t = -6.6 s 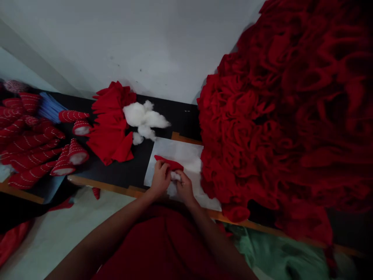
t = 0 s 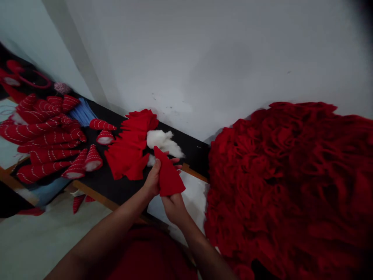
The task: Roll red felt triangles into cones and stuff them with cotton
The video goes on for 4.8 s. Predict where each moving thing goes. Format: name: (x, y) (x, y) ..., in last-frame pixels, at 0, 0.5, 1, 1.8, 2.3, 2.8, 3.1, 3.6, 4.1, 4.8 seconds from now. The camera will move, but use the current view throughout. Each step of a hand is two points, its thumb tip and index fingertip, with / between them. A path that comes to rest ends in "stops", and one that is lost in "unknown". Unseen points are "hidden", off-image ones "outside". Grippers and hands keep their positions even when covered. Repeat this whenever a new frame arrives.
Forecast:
red felt cone: (169, 176) (172, 180) (170, 183) (173, 185) (166, 185) (142, 187) (133, 183) (149, 171) (166, 169) (158, 168)
white cotton tuft: hidden hidden hidden hidden hidden (145, 195) (138, 190) (153, 175) (157, 175) (162, 175)
white cotton tuft: (159, 156) (159, 156) (159, 156) (159, 156) (159, 156) (159, 156) (157, 155) (187, 173) (177, 174) (183, 176)
left hand: (159, 158)/(167, 152) (168, 164)/(172, 157) (165, 166)/(173, 160) (166, 169)/(176, 168) (160, 169)/(167, 168) (139, 176)/(142, 173) (125, 171)/(131, 168) (141, 159)/(147, 158) (162, 156)/(166, 155) (148, 155)/(154, 151)

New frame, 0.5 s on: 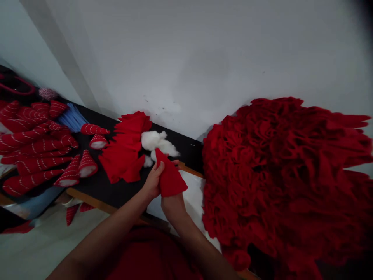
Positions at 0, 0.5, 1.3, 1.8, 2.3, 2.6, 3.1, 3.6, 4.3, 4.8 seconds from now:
red felt cone: (170, 177) (167, 180) (171, 181) (163, 183) (140, 188) (131, 184) (146, 171) (163, 167) (155, 167) (168, 191)
white cotton tuft: hidden hidden hidden hidden (144, 195) (137, 190) (150, 174) (154, 174) (160, 173) (166, 210)
white cotton tuft: (154, 155) (154, 155) (154, 155) (154, 155) (154, 155) (153, 155) (182, 169) (174, 170) (179, 172) (180, 170)
left hand: (164, 161)/(168, 155) (162, 164)/(169, 158) (163, 167)/(172, 165) (157, 167)/(163, 166) (136, 177)/(139, 174) (122, 173)/(128, 170) (138, 160)/(143, 158) (158, 155)/(162, 154) (145, 155)/(150, 151) (171, 182)/(175, 181)

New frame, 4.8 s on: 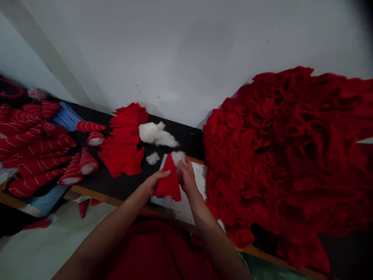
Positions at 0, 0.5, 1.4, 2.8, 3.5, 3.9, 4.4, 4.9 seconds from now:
red felt cone: (168, 180) (161, 176) hidden (157, 159) (160, 167) (160, 165) (154, 167) (158, 171)
white cotton tuft: (168, 199) (163, 188) hidden hidden hidden hidden hidden hidden
white cotton tuft: (179, 159) (191, 152) (192, 161) hidden hidden hidden hidden hidden
left hand: (171, 172)/(175, 170) (161, 168)/(165, 169) unknown
right hand: (180, 161)/(182, 156) (190, 152)/(190, 149) (192, 164)/(193, 160) (161, 177)/(157, 158) unknown

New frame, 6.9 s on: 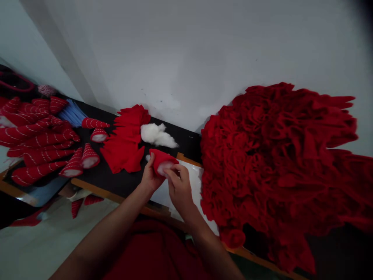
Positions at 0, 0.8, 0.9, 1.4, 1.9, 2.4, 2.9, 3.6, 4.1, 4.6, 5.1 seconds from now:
red felt cone: (163, 162) (162, 158) (161, 158) (160, 155) (163, 153) (158, 156) (156, 155) (157, 154) (155, 153) (157, 155) (159, 158)
left hand: (155, 153)/(166, 154) (156, 150)/(167, 150) (157, 151)/(166, 150) (156, 151)/(163, 151) (159, 157)/(163, 149) (154, 150)/(162, 149) (152, 149)/(161, 148) (153, 149)/(163, 149) (151, 147)/(161, 147) (154, 151)/(161, 148) (155, 154)/(161, 143)
right hand: (172, 175)/(164, 170) (173, 170)/(166, 162) (174, 168)/(167, 161) (170, 169)/(164, 160) (165, 170)/(160, 156) (168, 169)/(167, 157) (167, 168)/(162, 167) (172, 167)/(165, 159) (164, 169)/(155, 162) (159, 171)/(154, 154) (156, 174)/(151, 155)

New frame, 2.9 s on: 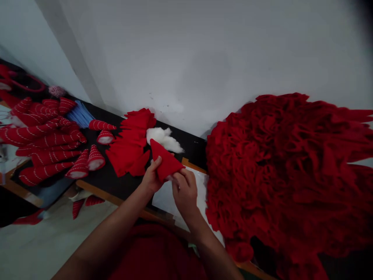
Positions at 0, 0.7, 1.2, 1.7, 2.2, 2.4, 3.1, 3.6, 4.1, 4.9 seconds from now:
red felt cone: (166, 162) (166, 161) (165, 160) (166, 162) (168, 165) (167, 164) (165, 168) (165, 168) stops
left hand: (161, 156)/(170, 155) (162, 155)/(171, 155) (160, 154)/(169, 153) (164, 158)/(170, 155) (166, 162)/(171, 149) (165, 160)/(173, 156) (164, 168)/(167, 160) (165, 170)/(168, 162) (164, 170)/(167, 165) (163, 171)/(165, 158)
right hand: (176, 176)/(171, 174) (181, 175)/(175, 167) (173, 177)/(165, 170) (167, 178)/(163, 161) (164, 181)/(160, 161) (166, 180)/(163, 162) (167, 183)/(164, 173) (170, 182)/(164, 178) (168, 188)/(162, 178) (163, 187)/(158, 172)

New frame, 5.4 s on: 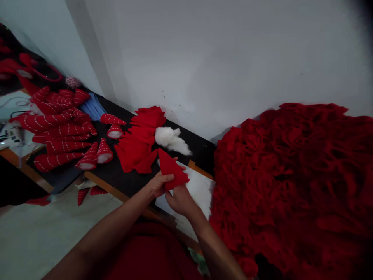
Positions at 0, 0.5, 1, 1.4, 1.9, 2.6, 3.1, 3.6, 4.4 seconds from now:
red felt cone: (171, 171) (172, 172) (169, 170) (167, 171) (174, 177) (176, 187) (170, 193) (175, 190) (157, 187)
left hand: (174, 176)/(177, 159) (174, 178)/(178, 161) (165, 166)/(171, 165) (163, 163)/(168, 165) (164, 175)/(167, 177) (172, 183)/(172, 181) (170, 183)/(170, 184) (169, 196)/(169, 177) (162, 201)/(154, 177)
right hand: (168, 189)/(165, 168) (167, 188)/(165, 169) (170, 187)/(166, 177) (178, 187)/(174, 179) (183, 183)/(184, 179) (185, 188)/(182, 185) (176, 193)/(172, 188) (181, 189)/(176, 185) (172, 173)/(170, 168)

